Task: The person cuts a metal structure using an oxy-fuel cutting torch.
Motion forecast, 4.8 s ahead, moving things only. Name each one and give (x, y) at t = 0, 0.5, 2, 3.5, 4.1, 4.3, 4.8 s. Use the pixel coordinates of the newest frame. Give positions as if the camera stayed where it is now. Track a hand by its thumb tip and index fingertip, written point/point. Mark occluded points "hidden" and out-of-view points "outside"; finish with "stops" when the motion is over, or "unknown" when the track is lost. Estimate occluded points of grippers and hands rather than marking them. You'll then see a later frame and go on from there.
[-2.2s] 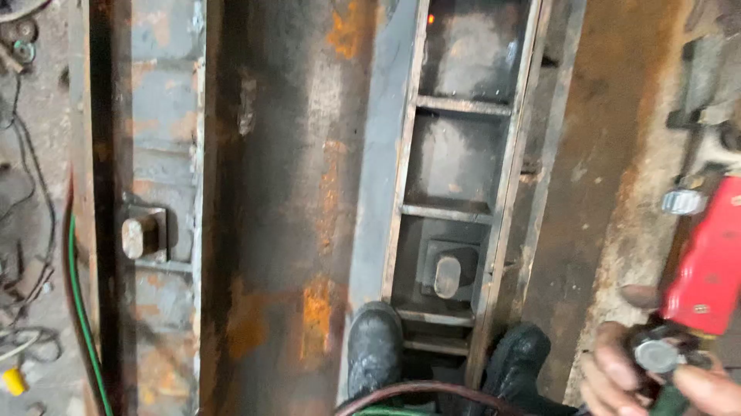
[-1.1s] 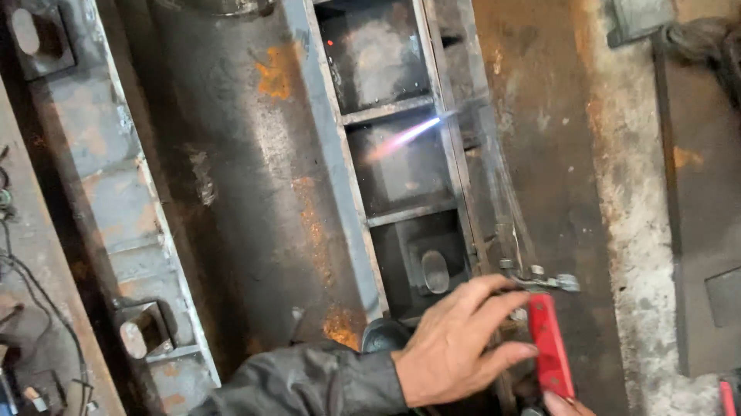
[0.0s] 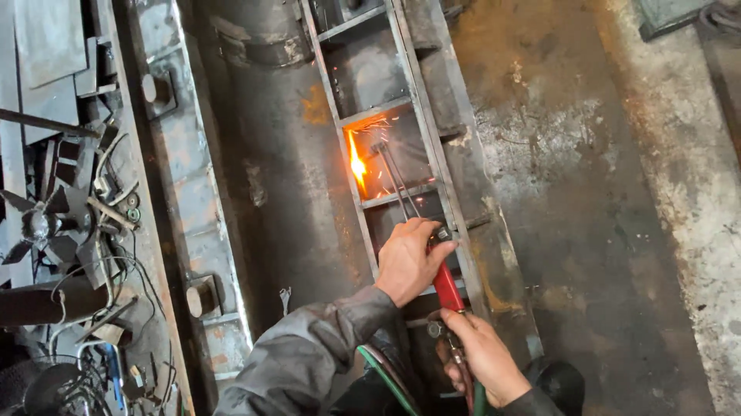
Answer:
right hand: (445, 308)/(433, 322) (443, 313)/(431, 325) (441, 314)/(429, 326) (446, 314)/(443, 337) (443, 317)/(434, 332) (440, 316)/(430, 327) (440, 320)/(435, 334)

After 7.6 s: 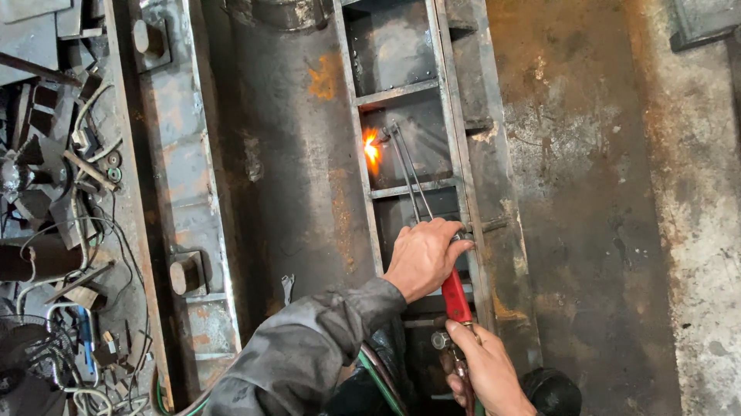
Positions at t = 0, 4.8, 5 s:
right hand: (449, 320)/(445, 340) (464, 319)/(456, 328) (459, 316)/(450, 329)

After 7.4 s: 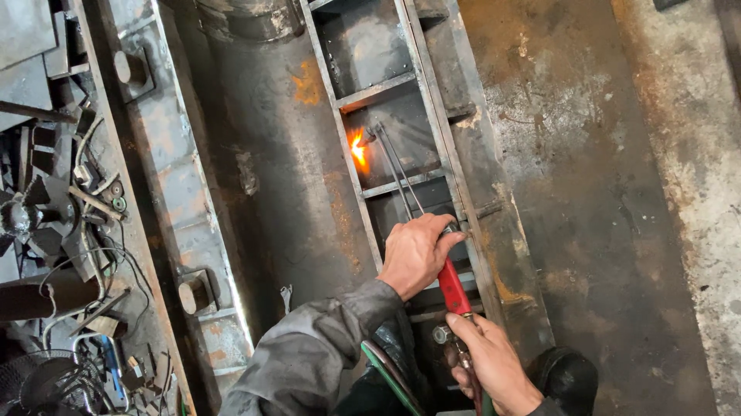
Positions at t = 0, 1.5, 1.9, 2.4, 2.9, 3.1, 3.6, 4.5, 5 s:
red-handled oxy-fuel cutting torch: (449, 278) (469, 269) (472, 269) (465, 273) (454, 280) stops
right hand: (449, 313)/(447, 333) (490, 303)/(479, 308) (491, 301)/(480, 305) (478, 305)/(469, 314) (460, 309)/(462, 337) (461, 309)/(461, 336) (460, 316)/(459, 342) (455, 316)/(455, 342) (454, 317)/(454, 341)

